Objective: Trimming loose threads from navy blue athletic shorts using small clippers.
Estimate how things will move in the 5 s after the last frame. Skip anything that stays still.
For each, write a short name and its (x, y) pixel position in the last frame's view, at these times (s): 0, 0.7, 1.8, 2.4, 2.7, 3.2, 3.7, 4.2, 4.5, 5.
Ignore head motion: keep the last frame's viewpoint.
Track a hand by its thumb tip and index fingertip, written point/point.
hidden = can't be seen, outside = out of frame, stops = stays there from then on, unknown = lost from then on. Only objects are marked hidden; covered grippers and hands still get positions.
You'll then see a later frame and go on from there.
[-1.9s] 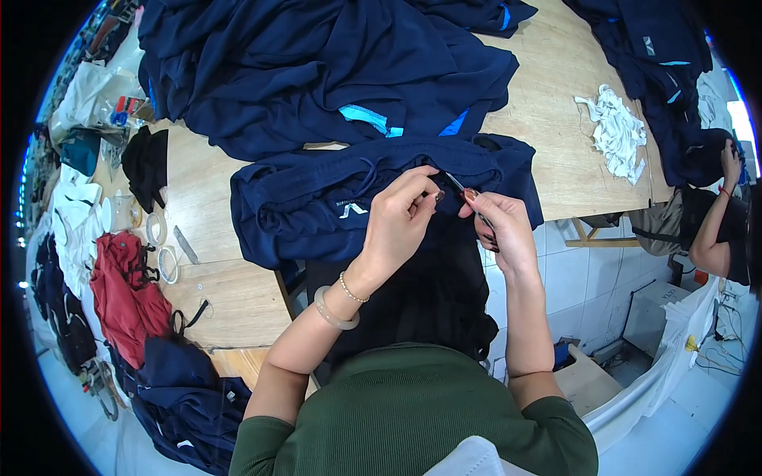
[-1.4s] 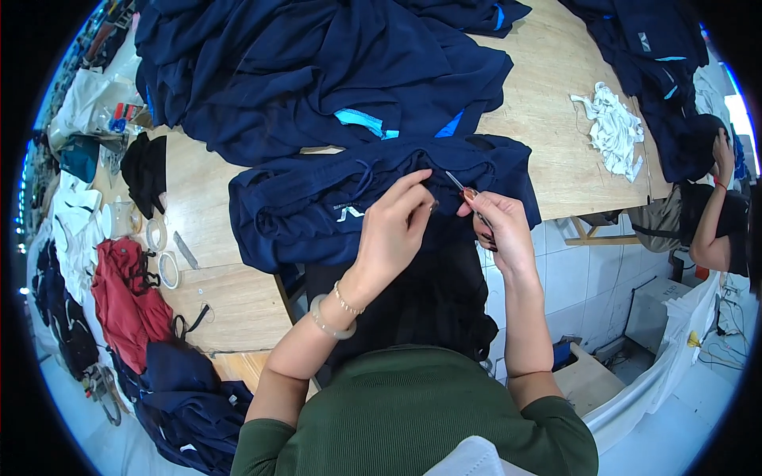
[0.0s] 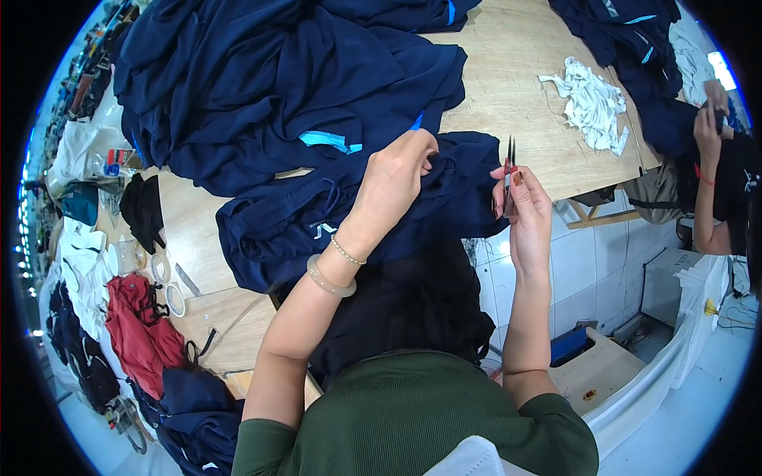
small thread clippers: (508, 176) (502, 183) (463, 196) (537, 177) (502, 188) (460, 201) (455, 199) (462, 202) (511, 181) (379, 164)
left hand: (426, 155)/(432, 153) (431, 160)/(434, 158) (421, 177)/(422, 176) (477, 294)/(467, 286) (428, 178)/(425, 168) (425, 175)/(424, 170) (426, 180)/(425, 174) (432, 202)/(429, 195) (446, 276)/(446, 267) (324, 213)/(323, 202)
right hand: (514, 173)/(495, 174) (504, 176)/(487, 186) (464, 183)/(455, 208) (544, 164)/(520, 173) (509, 170)/(487, 188) (464, 186)/(451, 215) (457, 182)/(447, 208) (467, 188)/(457, 211) (522, 166)/(497, 184) (381, 156)/(363, 171)

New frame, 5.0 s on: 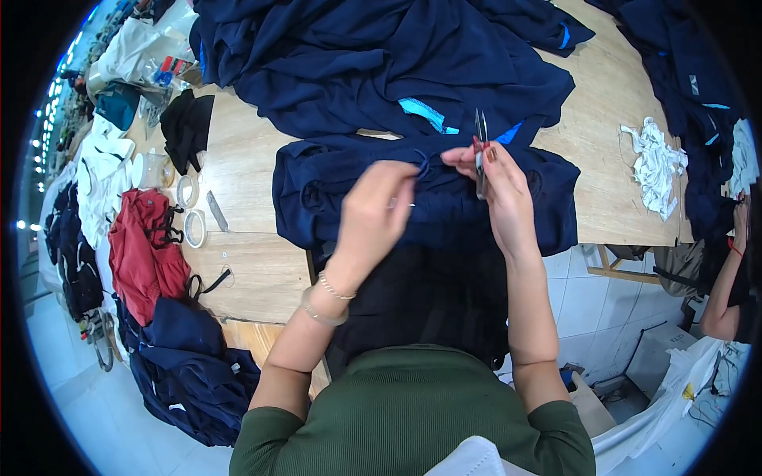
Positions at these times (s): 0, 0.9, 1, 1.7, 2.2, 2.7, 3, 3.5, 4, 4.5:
small thread clippers: (480, 155) (486, 145) (469, 143) (462, 147) (455, 160) (448, 169) (450, 168) (454, 165) (458, 162) (451, 157)
left hand: (406, 184)/(411, 172) (424, 164)/(417, 157) (430, 167)/(423, 162) (425, 162)/(423, 154) (412, 145)/(410, 145) (415, 139)/(413, 140) (417, 140)/(414, 142) (417, 134)/(415, 134) (429, 147)/(429, 143) (430, 145)/(429, 139)
right hand: (486, 149)/(461, 156) (491, 138)/(471, 145) (472, 141)/(456, 144) (464, 144)/(454, 150) (448, 168)/(462, 174) (442, 173)/(459, 179) unknown

